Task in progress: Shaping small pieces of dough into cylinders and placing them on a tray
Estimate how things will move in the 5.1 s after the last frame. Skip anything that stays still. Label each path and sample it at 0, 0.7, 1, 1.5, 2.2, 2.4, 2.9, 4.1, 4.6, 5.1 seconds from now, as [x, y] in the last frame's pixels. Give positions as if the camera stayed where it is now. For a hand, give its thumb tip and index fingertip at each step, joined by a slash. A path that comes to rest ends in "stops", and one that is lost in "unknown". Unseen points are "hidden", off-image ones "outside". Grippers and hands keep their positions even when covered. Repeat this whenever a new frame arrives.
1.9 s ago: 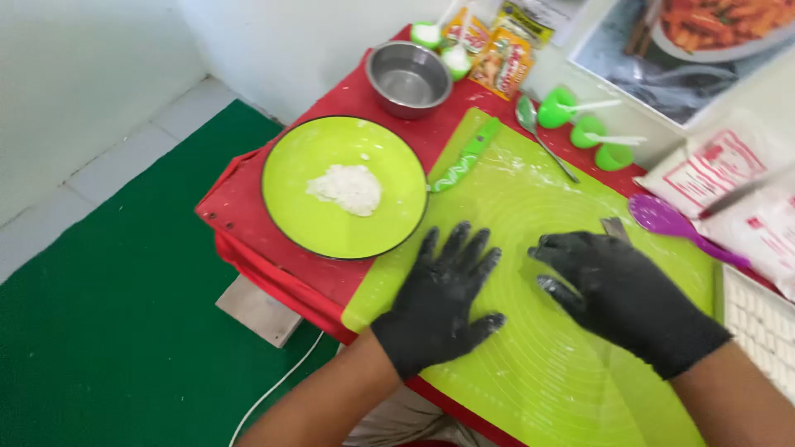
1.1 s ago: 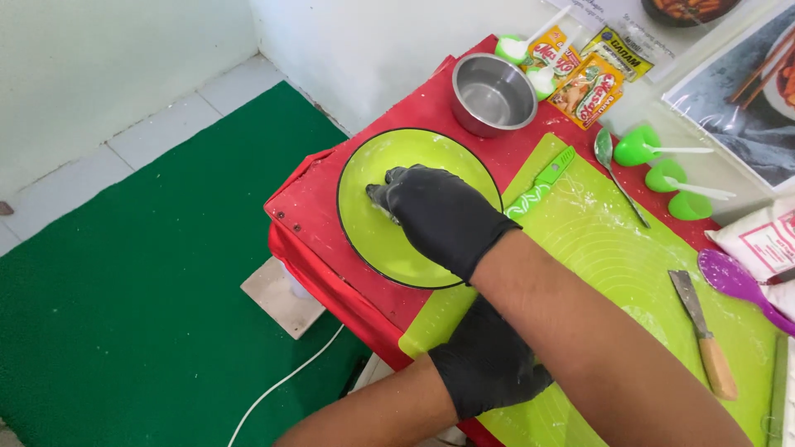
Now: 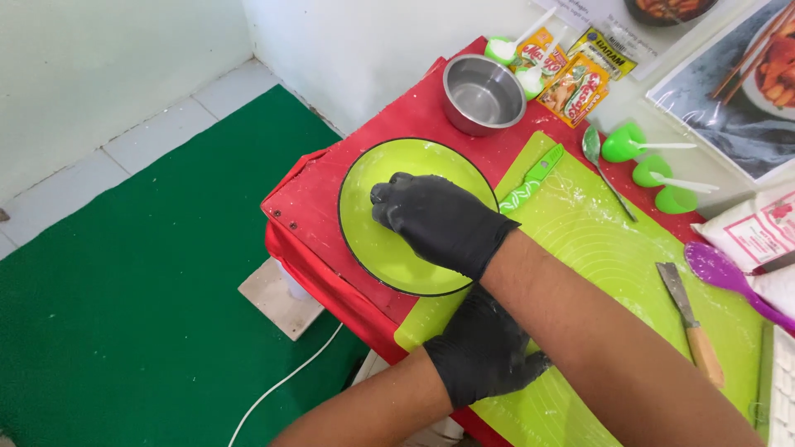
left hand: [554, 351]/[553, 298] [550, 352]/[547, 308] [556, 353]/[548, 299] [552, 348]/[540, 316] [555, 344]/[548, 300] [554, 344]/[548, 300] [552, 346]/[545, 311] [556, 354]/[556, 287] stops
right hand: [397, 218]/[390, 225] [407, 207]/[396, 217] [394, 216]/[379, 225] [407, 226]/[382, 229] [388, 224]/[386, 207] [383, 222]/[387, 212] [404, 209]/[403, 218] [397, 213]/[393, 219] [401, 180]/[387, 175] [417, 202]/[404, 178]

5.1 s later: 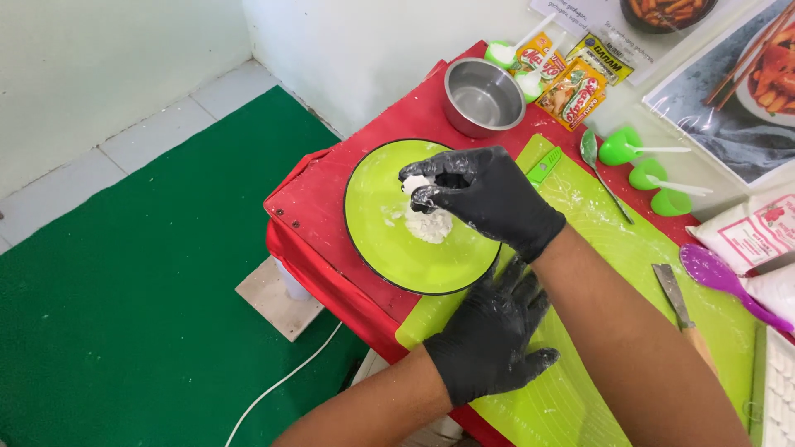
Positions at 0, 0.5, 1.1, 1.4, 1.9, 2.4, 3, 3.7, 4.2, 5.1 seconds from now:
small white dough piece: [415, 185] [391, 202] [448, 167] [438, 181] hidden hidden [470, 176] [457, 203] [503, 177] [608, 117]
left hand: [556, 353]/[551, 288] [556, 351]/[558, 283] [578, 379]/[550, 343] [428, 208]/[403, 141] [417, 196]/[415, 176] [415, 204]/[415, 183] [398, 216]/[403, 213] [440, 204]/[438, 183] [503, 203]/[501, 161] [546, 359]/[556, 302]
right hand: [418, 201]/[406, 177] [387, 214]/[378, 195] [450, 188]/[439, 156] [438, 195]/[433, 170] [432, 207]/[428, 186] [435, 212]/[436, 199] [465, 184]/[466, 159] [469, 207]/[457, 182] [500, 199]/[493, 157] [601, 120]/[600, 99]

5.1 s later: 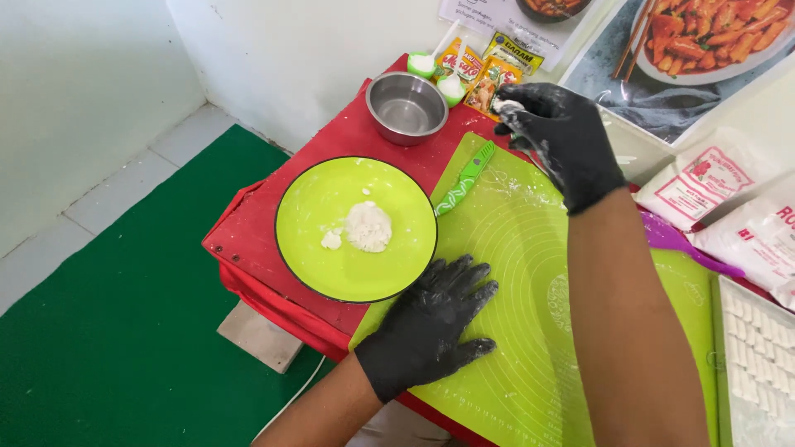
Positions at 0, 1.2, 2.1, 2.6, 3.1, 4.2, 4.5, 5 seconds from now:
small white dough piece: [507, 107] [407, 98] [479, 106] [573, 279] hidden [646, 345] stops
metal scraper with wooden handle: [636, 282] [636, 282] [636, 282] [636, 282] [636, 282] [636, 282] [654, 284] [631, 388]
left hand: [493, 343]/[495, 286] [491, 338]/[492, 278] [495, 342]/[495, 281] [498, 341]/[506, 285] [498, 342]/[509, 286] [502, 349]/[509, 284] [505, 365]/[510, 279] [503, 389]/[505, 277]
right hand: [499, 111]/[498, 92] [412, 100]/[397, 83] [485, 108]/[462, 102] [571, 291]/[563, 263] [588, 348]/[567, 328] [710, 332]/[707, 305] [653, 298]/[657, 279] [623, 443]/[619, 379]

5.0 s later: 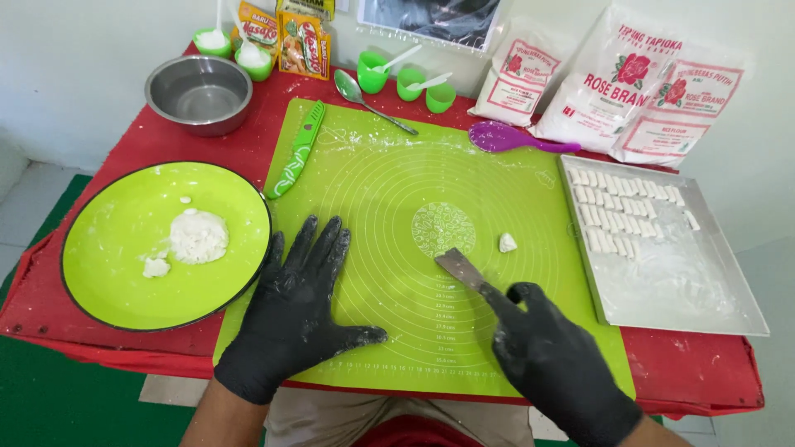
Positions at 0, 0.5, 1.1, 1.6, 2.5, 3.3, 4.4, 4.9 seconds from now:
metal scraper with wooden handle: [484, 288] [436, 199] [426, 311] [381, 206] [427, 285] [398, 299] [425, 232] [500, 296]
left hand: [383, 337]/[344, 233] [385, 339]/[341, 233] [383, 340]/[330, 230] [382, 338]/[346, 235] [382, 342]/[345, 237] [385, 331]/[336, 241] [390, 343]/[328, 253] [452, 324]/[415, 247]
right hand: [500, 336]/[480, 283] [439, 235]/[436, 194] [443, 368]/[426, 305] [396, 240]/[384, 205] [450, 332]/[430, 284] [421, 343]/[397, 290] [449, 267]/[437, 239] [515, 349]/[504, 301]

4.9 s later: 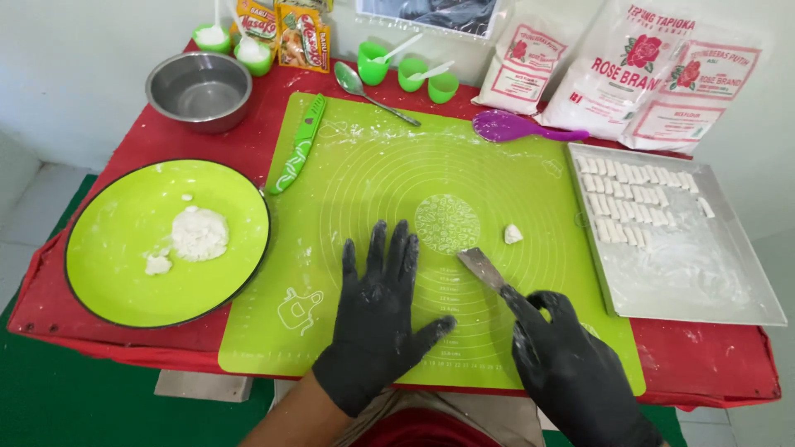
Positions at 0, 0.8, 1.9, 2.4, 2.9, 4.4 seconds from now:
metal scraper with wooden handle: [503, 288] [506, 267] [496, 168] [460, 206] [464, 176] [401, 179]
left hand: [454, 317]/[415, 240] [468, 351]/[468, 287] [483, 397]/[489, 313] [485, 398]/[488, 314] [484, 398]/[490, 312] [478, 406]/[485, 317]
right hand: [519, 341]/[507, 292] [516, 313]/[504, 260] [492, 189]/[496, 174] [478, 246]/[463, 204] [463, 206]/[464, 175] [410, 210]/[401, 174]

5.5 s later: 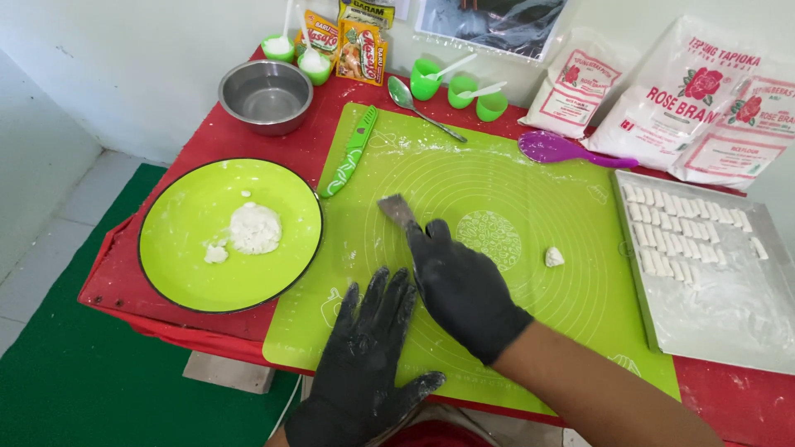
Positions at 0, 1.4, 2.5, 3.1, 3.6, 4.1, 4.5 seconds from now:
metal scraper with wooden handle: [410, 225] [442, 211] [446, 188] [444, 173] [640, 300] [628, 319] [613, 272]
left hand: [444, 375]/[413, 290] [467, 397]/[446, 309] [467, 396]/[445, 308] [465, 400]/[444, 312] [529, 419]/[522, 327] [587, 431]/[590, 344] [579, 434]/[585, 345]
right hand: [427, 266]/[411, 233] [447, 239]/[456, 221] [460, 214]/[452, 191] [454, 193]/[459, 178] [658, 340]/[652, 307] [632, 361]/[634, 329] [611, 311]/[614, 278]

